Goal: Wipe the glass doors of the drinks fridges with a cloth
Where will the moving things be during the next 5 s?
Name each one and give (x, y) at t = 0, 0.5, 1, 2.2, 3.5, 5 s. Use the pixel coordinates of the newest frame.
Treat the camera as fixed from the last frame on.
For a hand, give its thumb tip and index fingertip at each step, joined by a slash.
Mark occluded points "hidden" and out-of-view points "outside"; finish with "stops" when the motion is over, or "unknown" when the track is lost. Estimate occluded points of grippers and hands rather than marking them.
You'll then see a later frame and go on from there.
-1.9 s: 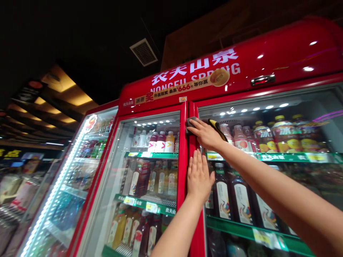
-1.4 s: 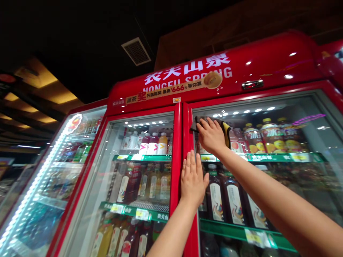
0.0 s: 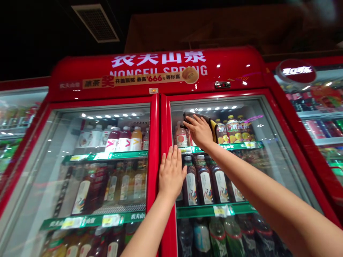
dark grey and yellow cloth: (200, 126) (212, 118) (234, 113) (278, 117) (272, 123) (263, 126)
left hand: (184, 165)/(181, 147) (193, 163)/(192, 145) (228, 148)/(225, 132) (235, 148)/(238, 133) (235, 148)/(239, 132) (230, 154)/(229, 138)
right hand: (189, 128)/(183, 122) (204, 121)/(195, 115) (225, 114)/(218, 108) (267, 114)/(261, 105) (262, 122)/(255, 113) (251, 124)/(241, 119)

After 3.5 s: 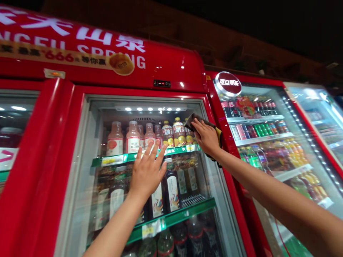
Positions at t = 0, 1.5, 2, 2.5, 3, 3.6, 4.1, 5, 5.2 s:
dark grey and yellow cloth: (204, 133) (195, 136) (185, 140) (165, 139) (146, 139) (126, 144) (98, 160) (84, 157) (89, 147)
left hand: (165, 162)/(168, 145) (157, 170)/(158, 152) (120, 184)/(120, 162) (121, 187)/(119, 164) (121, 189)/(118, 166) (83, 216)/(86, 187) (85, 216)/(83, 190) (83, 220)/(69, 192) (83, 220)/(69, 192)
right hand: (196, 131)/(191, 122) (185, 134)/(177, 129) (174, 137)/(168, 132) (152, 139)/(143, 136) (133, 146)/(120, 143) (111, 149)/(99, 142) (73, 171)/(59, 168) (71, 162)/(42, 161) (81, 154)/(49, 149)

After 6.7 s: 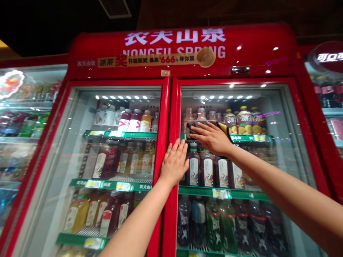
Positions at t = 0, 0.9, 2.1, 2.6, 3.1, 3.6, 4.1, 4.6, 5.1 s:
dark grey and yellow cloth: (207, 133) (242, 133) (281, 129) (318, 148) (317, 151) (321, 159) (304, 152) (282, 135) (270, 122)
left hand: (188, 160)/(188, 145) (223, 157)/(224, 139) (249, 154)/(252, 135) (248, 153)/(253, 135) (248, 153)/(254, 135) (250, 153)/(254, 135) (249, 152)/(254, 135) (285, 150)/(293, 131) (287, 142)/(289, 125)
right hand: (200, 139)/(190, 134) (234, 140)/(222, 136) (270, 128)/(261, 118) (304, 142)/(298, 128) (305, 143)/(300, 128) (308, 152)/(302, 137) (287, 150)/(276, 138) (316, 120)/(289, 112) (303, 145)/(302, 128)

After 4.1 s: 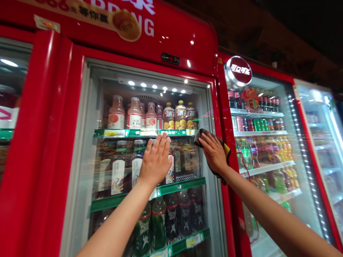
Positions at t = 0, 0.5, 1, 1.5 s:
dark grey and yellow cloth: (212, 150) (196, 136) (192, 123) (175, 126)
left hand: (171, 155)/(171, 137) (197, 151)/(202, 133) (203, 142)/(205, 126) (189, 140)/(188, 124)
right hand: (203, 148)/(196, 138) (216, 123)/(204, 115) (214, 143)/(214, 129) (207, 148)/(204, 136)

